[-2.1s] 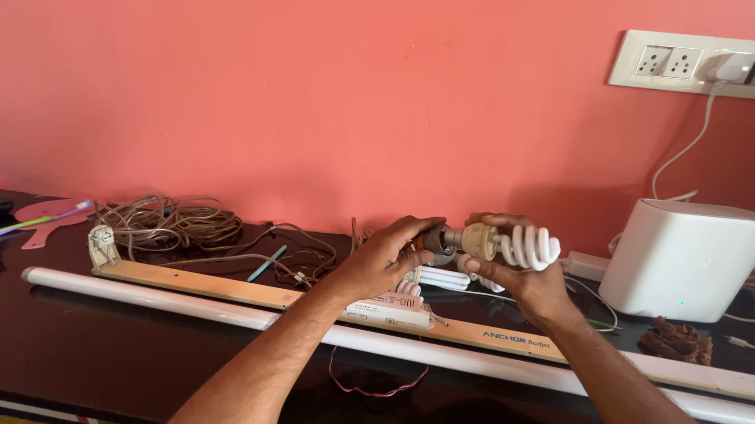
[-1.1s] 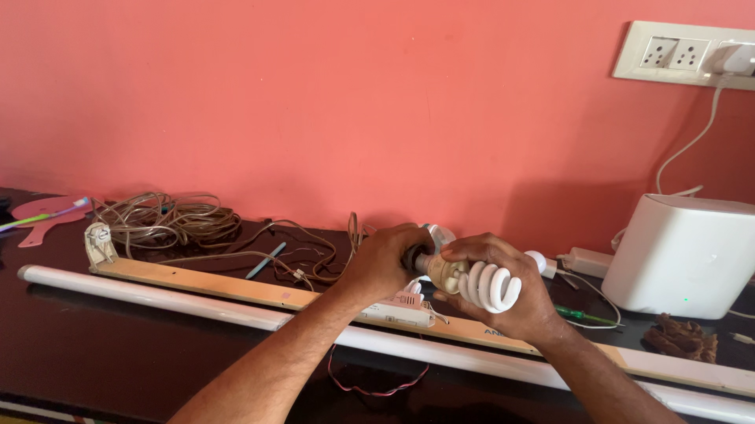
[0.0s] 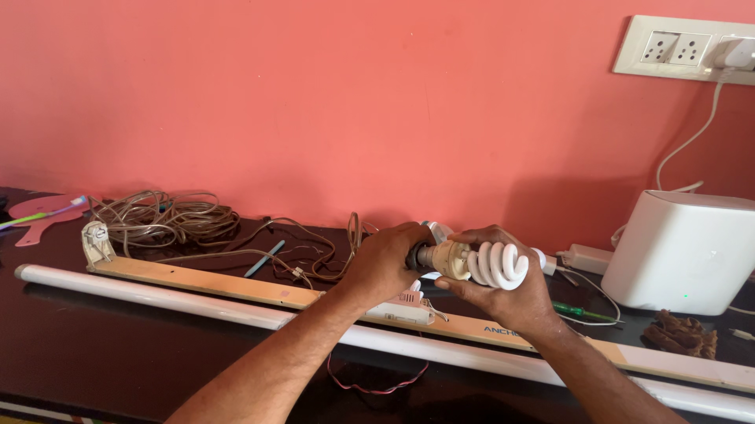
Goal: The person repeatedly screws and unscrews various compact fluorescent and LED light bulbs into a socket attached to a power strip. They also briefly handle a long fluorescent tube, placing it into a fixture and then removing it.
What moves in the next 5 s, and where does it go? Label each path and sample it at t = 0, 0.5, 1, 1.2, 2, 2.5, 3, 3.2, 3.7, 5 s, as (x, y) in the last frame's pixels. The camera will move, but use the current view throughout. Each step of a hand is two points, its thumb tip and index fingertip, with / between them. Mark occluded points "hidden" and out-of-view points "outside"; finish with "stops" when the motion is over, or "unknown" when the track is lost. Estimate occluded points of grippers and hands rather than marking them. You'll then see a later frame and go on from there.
white spiral CFL bulb with yellowed base: (478, 263) (473, 269) (466, 275) (464, 276) (468, 255) (466, 274) (471, 267) (471, 264) (475, 246) (482, 235)
left hand: (427, 271)/(435, 244) (422, 268)/(428, 245) (422, 271)/(428, 246) (424, 273)/(430, 245) (420, 256)/(423, 234) (428, 280)/(431, 246) (429, 275)/(428, 244) (428, 275)/(426, 244) (435, 274)/(433, 234) (451, 269)/(431, 239)
right hand: (440, 288)/(458, 242) (435, 294)/(453, 246) (432, 297)/(443, 249) (430, 295)/(441, 248) (429, 275)/(449, 235) (439, 296)/(442, 249) (437, 290)/(447, 243) (438, 289)/(448, 243) (446, 263)/(464, 236) (458, 253)/(466, 228)

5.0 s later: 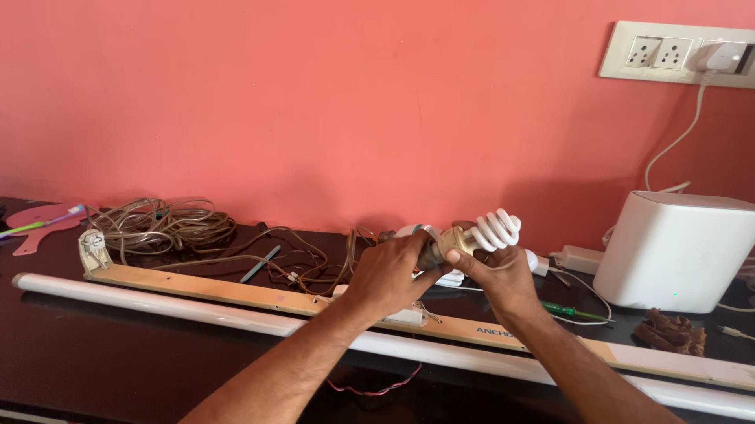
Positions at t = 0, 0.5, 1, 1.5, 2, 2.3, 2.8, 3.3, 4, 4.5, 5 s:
white spiral CFL bulb with yellowed base: (477, 238) (469, 237) (473, 235) (500, 224) (496, 226) (495, 225) (493, 225) (494, 225) (477, 258) (467, 278) (466, 287)
grey and orange bulb socket: (427, 256) (426, 260) (424, 258) (400, 231) (376, 217) (378, 222) (376, 220) (377, 217) (391, 226) (402, 233) (407, 236)
left hand: (447, 271)/(427, 243) (438, 277)/(419, 265) (445, 273)/(422, 266) (424, 245)/(409, 235) (359, 193)/(397, 203) (362, 196)/(404, 211) (370, 200)/(382, 220) (366, 198)/(383, 217) (402, 227)/(389, 223) (415, 244)/(399, 208) (421, 254)/(409, 223)
right hand: (453, 256)/(460, 231) (444, 256)/(446, 247) (451, 253)/(455, 237) (478, 236)/(481, 221) (471, 240)/(485, 216) (471, 239)/(484, 217) (470, 240)/(482, 219) (471, 240)/(482, 217) (476, 287)/(485, 258) (475, 309)/(479, 275) (474, 312)/(471, 276)

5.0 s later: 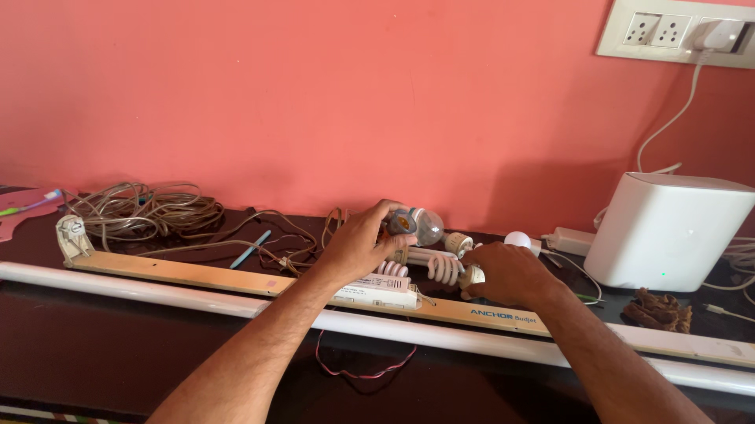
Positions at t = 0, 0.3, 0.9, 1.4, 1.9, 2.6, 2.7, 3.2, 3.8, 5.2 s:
white spiral CFL bulb with yellowed base: (459, 273) (459, 274) (429, 287) stops
grey and orange bulb socket: (399, 223) (400, 226) (399, 221) (391, 220) (376, 215) (364, 215) (363, 216) (366, 217) (375, 218) (369, 221)
green screwdriver: (586, 298) (586, 298) (586, 298) (542, 272) hidden (409, 239) (406, 240) (405, 245) (407, 255) (400, 250)
left hand: (413, 240)/(401, 209) (415, 244)/(400, 213) (414, 242)/(399, 212) (404, 217)/(401, 207) (375, 196)/(381, 203) (361, 194)/(371, 216) (361, 195)/(371, 217) (362, 195)/(373, 216) (367, 193)/(374, 212) (367, 198)/(377, 223)
right hand: (466, 299)/(463, 263) (465, 298)/(463, 264) (526, 251)/(529, 244) (550, 281)/(535, 266) (480, 211)/(488, 208) (419, 256)/(422, 237) (418, 257)/(423, 239) (417, 263)/(413, 234) (421, 250)/(413, 246) (419, 275)/(405, 246)

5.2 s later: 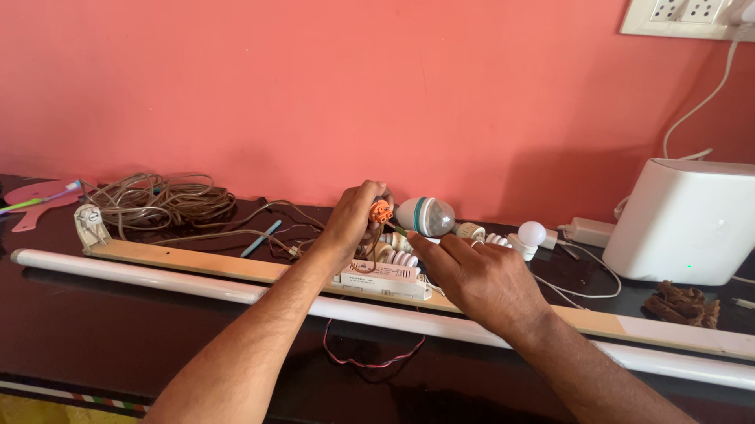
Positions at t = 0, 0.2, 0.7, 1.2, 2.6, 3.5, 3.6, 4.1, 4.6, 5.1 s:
right hand: (432, 265)/(417, 235) (433, 265)/(419, 234) (432, 266)/(419, 234) (430, 267)/(420, 236) (434, 247)/(429, 229) (438, 250)/(427, 223) (428, 248)/(424, 227) (443, 251)/(428, 225) (452, 250)/(426, 224) (430, 249)/(426, 226)

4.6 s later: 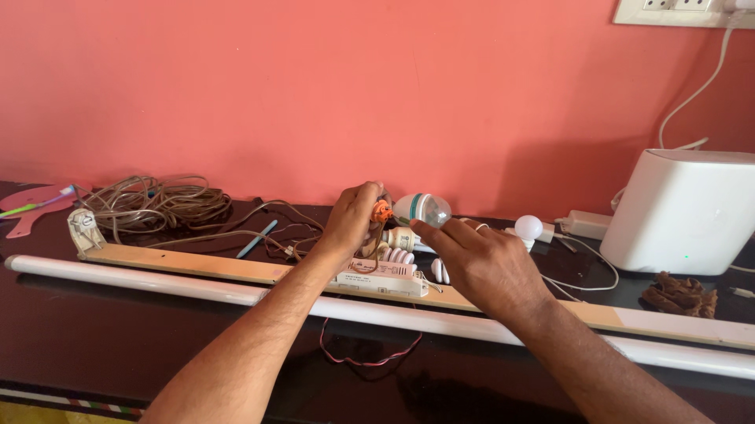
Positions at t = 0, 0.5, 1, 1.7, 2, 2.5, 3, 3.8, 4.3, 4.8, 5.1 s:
grey and orange bulb socket: (381, 208) (382, 210) (381, 210) (381, 209) (381, 209) (380, 207) (382, 208) (400, 209) (413, 209) (408, 214) (386, 199)
green screwdriver: (406, 223) (408, 224) (407, 226) (404, 228) (403, 227) (401, 226) (406, 229) (444, 208) (453, 223) (473, 183) (448, 196)
left hand: (376, 185)/(386, 211) (375, 185)/(387, 210) (374, 185)/(387, 209) (375, 184)/(386, 209) (374, 183)/(386, 208) (372, 181)/(385, 206) (372, 182)/(385, 207) (405, 202)/(406, 201) (423, 236)/(422, 201) (417, 228)/(412, 202) (403, 212)/(391, 186)
right hand: (448, 248)/(421, 222) (426, 247)/(421, 224) (426, 247)/(424, 226) (419, 250)/(414, 224) (418, 248)/(415, 230) (427, 250)/(415, 224) (418, 246)/(418, 230) (446, 219)/(449, 213) (428, 237)/(440, 230) (477, 198)/(476, 191) (460, 210)/(454, 190)

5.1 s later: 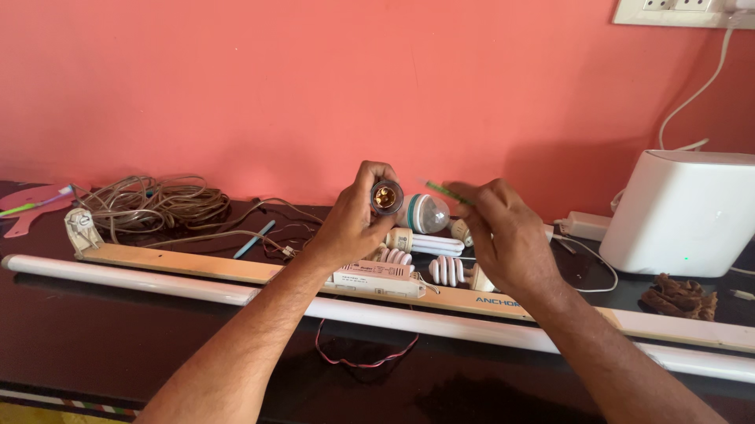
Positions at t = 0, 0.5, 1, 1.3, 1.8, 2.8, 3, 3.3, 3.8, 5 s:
grey and orange bulb socket: (386, 197) (381, 217) (387, 222) (390, 222) (384, 208) (393, 198) (393, 199) (392, 198) (390, 197) (406, 210)
green screwdriver: (448, 193) (411, 222) (407, 228) (410, 225) (471, 187) (611, 285) stops
left hand: (403, 210)/(392, 183) (406, 224)/(398, 215) (405, 230)/(400, 219) (407, 230)/(399, 220) (395, 218)/(394, 204) (401, 217)/(397, 188) (402, 218)/(397, 186) (400, 214)/(393, 184) (385, 205)/(387, 184) (419, 233)/(411, 196)
right hand: (461, 207)/(455, 187) (437, 248)/(430, 234) (444, 254)/(417, 235) (446, 252)/(419, 229) (495, 213)/(468, 191) (587, 265)/(589, 257) (513, 252)/(514, 235) (472, 262)/(483, 233) (484, 300)/(484, 263) (492, 250)/(505, 225)

